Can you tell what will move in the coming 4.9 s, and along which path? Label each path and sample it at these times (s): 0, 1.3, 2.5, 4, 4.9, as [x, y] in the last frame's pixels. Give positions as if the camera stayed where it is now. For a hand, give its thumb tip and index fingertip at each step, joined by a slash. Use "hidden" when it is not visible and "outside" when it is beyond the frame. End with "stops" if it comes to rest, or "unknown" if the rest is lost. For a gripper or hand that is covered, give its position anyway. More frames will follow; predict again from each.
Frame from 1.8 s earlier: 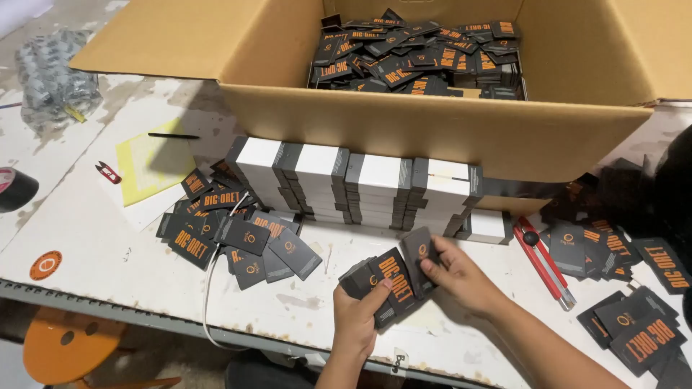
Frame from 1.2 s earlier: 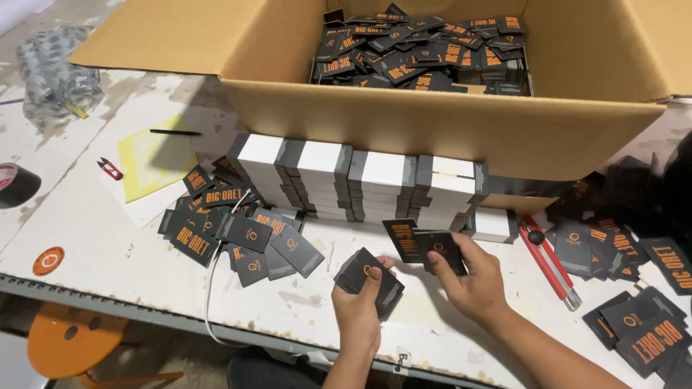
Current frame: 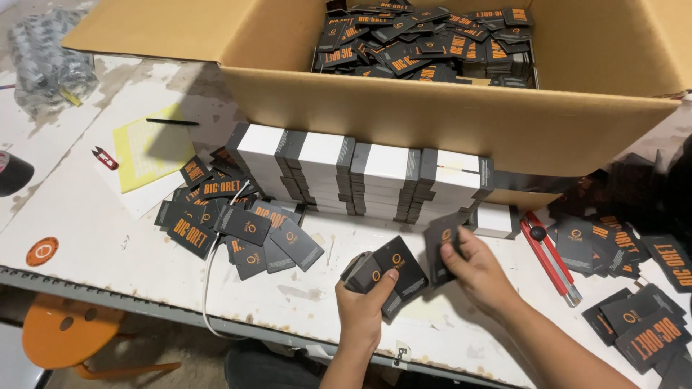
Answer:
stack of black tags: [405, 268] [401, 276] [405, 266] [405, 273] [420, 264]
left hand: [393, 272]/[378, 262] [395, 272]/[384, 261] [398, 280]/[397, 268] [407, 275]/[397, 276] [390, 270]/[390, 267]
right hand: [442, 250]/[431, 246] [419, 266]/[412, 257] [423, 259]/[414, 246] [425, 269]/[415, 265] [442, 256]/[428, 242]

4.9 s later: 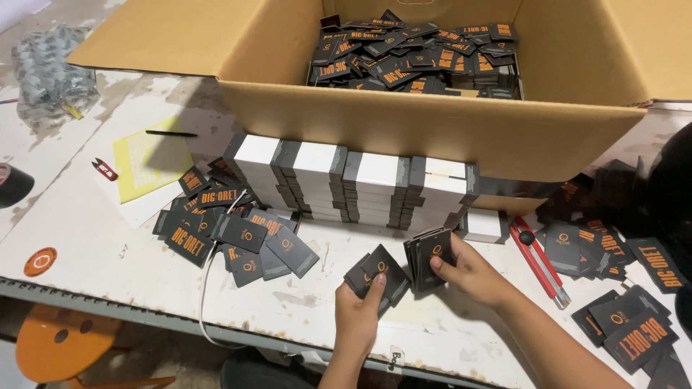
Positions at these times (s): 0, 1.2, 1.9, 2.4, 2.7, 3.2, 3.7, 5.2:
stack of black tags: [411, 268] [409, 282] [412, 273] [398, 276] [401, 278] [391, 278] [405, 283] [395, 289]
black tag with orange logo: [378, 272] [356, 288] [599, 263] stops
left hand: [382, 275]/[382, 272] [344, 286]/[352, 264] [613, 271]/[600, 232] [374, 256]/[384, 247] [372, 255]/[377, 243] [381, 259]/[362, 235] [380, 260]/[390, 255] [348, 275]/[372, 259]
right hand: [431, 260]/[419, 247] [430, 290]/[417, 279] [412, 286]/[411, 246] [392, 294]/[396, 242] [424, 247]/[412, 244] [414, 255]/[402, 247] [410, 303]/[412, 283] [406, 295]/[410, 288]

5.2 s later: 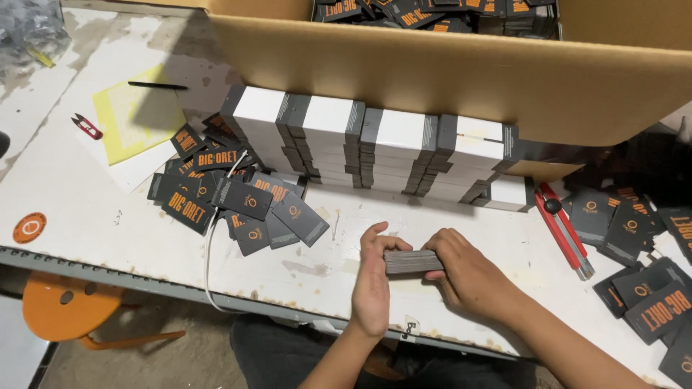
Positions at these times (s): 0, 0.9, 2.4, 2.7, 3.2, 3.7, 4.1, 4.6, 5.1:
stack of black tags: [413, 261] [424, 261] [406, 274] [437, 275] [438, 278] [427, 286] [426, 284] [409, 288] [428, 283]
left hand: [365, 248]/[390, 231] [412, 274]/[410, 256] [442, 286]/[426, 287] [444, 286]/[435, 262] [449, 291]/[436, 282] [416, 298]/[421, 281] [425, 294]/[421, 273] [418, 299]/[404, 295] [426, 297]/[420, 271]
right hand: [424, 268]/[427, 259] [431, 283]/[437, 227] [389, 224]/[391, 255] [470, 220]/[432, 221] [440, 314]/[430, 262] [448, 295]/[438, 270] [443, 295]/[446, 264] [400, 239]/[411, 245] [569, 260]/[593, 247]

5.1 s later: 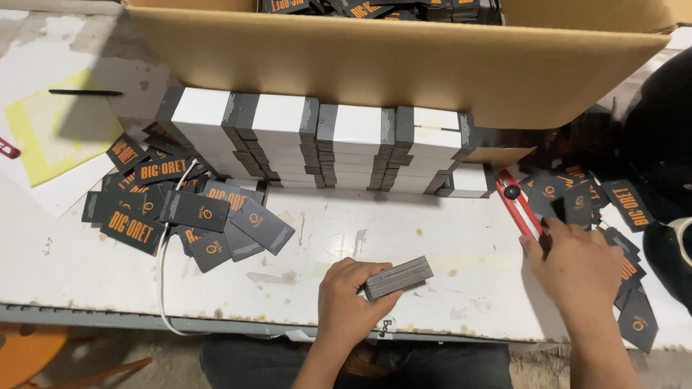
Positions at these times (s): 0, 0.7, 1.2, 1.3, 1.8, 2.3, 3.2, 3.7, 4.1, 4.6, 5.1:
red utility knife: [521, 213] [430, 292] [400, 279] [400, 278] [402, 267] [397, 268] [476, 241] [434, 257] [427, 258] [430, 250] [431, 254]
left hand: [397, 292]/[389, 267] [402, 293]/[391, 271] [400, 299]/[371, 275] [398, 301]/[371, 275] [400, 300]/[367, 273] [403, 298]/[368, 280] [400, 292]/[394, 271] stops
right hand: [528, 239]/[549, 224] [445, 334]/[445, 317] [416, 317]/[432, 314] [416, 317]/[435, 318] [417, 314]/[437, 311] [416, 310]/[435, 307] [487, 258]/[471, 283] [447, 285]/[449, 311] [442, 300]/[460, 295] [446, 295]/[465, 295] [441, 300]/[465, 296]

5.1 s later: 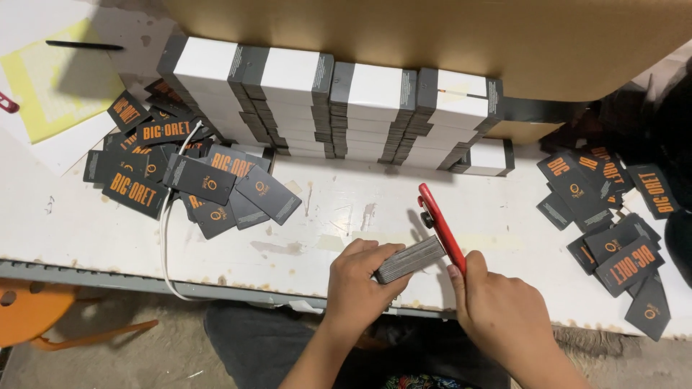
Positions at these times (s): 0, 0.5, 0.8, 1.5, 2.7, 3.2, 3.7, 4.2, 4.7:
red utility knife: [443, 230] [425, 243] [473, 208] [484, 210] stops
white paper strip: hidden hidden hidden hidden hidden hidden outside [683, 185] [414, 264]
left hand: [408, 270]/[407, 250] [410, 271]/[407, 247] [407, 272]/[405, 247] [406, 274]/[393, 266] [413, 272]/[398, 262] [415, 270]/[400, 253] [417, 271]/[404, 253] [415, 268]/[400, 254] [406, 270]/[381, 223]
right hand: [451, 278]/[476, 275] [438, 288]/[460, 286] [480, 250]/[501, 259] [429, 257]/[416, 247] outside [678, 297]/outside outside [683, 236]/[682, 233] [438, 293]/[442, 278]

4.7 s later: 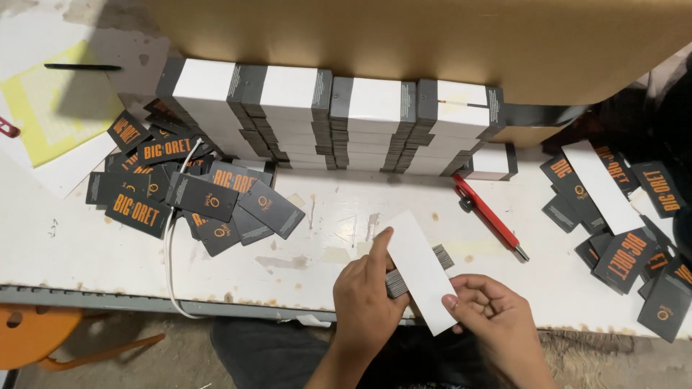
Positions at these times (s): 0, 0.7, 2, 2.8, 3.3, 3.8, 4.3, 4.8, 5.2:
stack of black tags: [417, 271] [419, 270] [419, 272] [412, 279] [411, 278] [407, 276] stops
white paper strip: [421, 272] [428, 284] [440, 299] [423, 285] [420, 283] [414, 276] stops
left hand: [413, 279]/[386, 233] [428, 279]/[405, 250] [405, 282]/[410, 259] [420, 304]/[410, 260] [421, 286]/[410, 260] [422, 283]/[406, 259] [421, 281]/[409, 256] [423, 283]/[401, 252] [410, 280]/[406, 258]
right hand: [446, 301]/[449, 285] [447, 310]/[447, 285] [458, 292]/[460, 274] [422, 279]/[417, 260] [422, 278]/[416, 260] [432, 270]/[402, 253] [423, 298]/[400, 246] [413, 279]/[410, 247] [413, 278]/[412, 249]

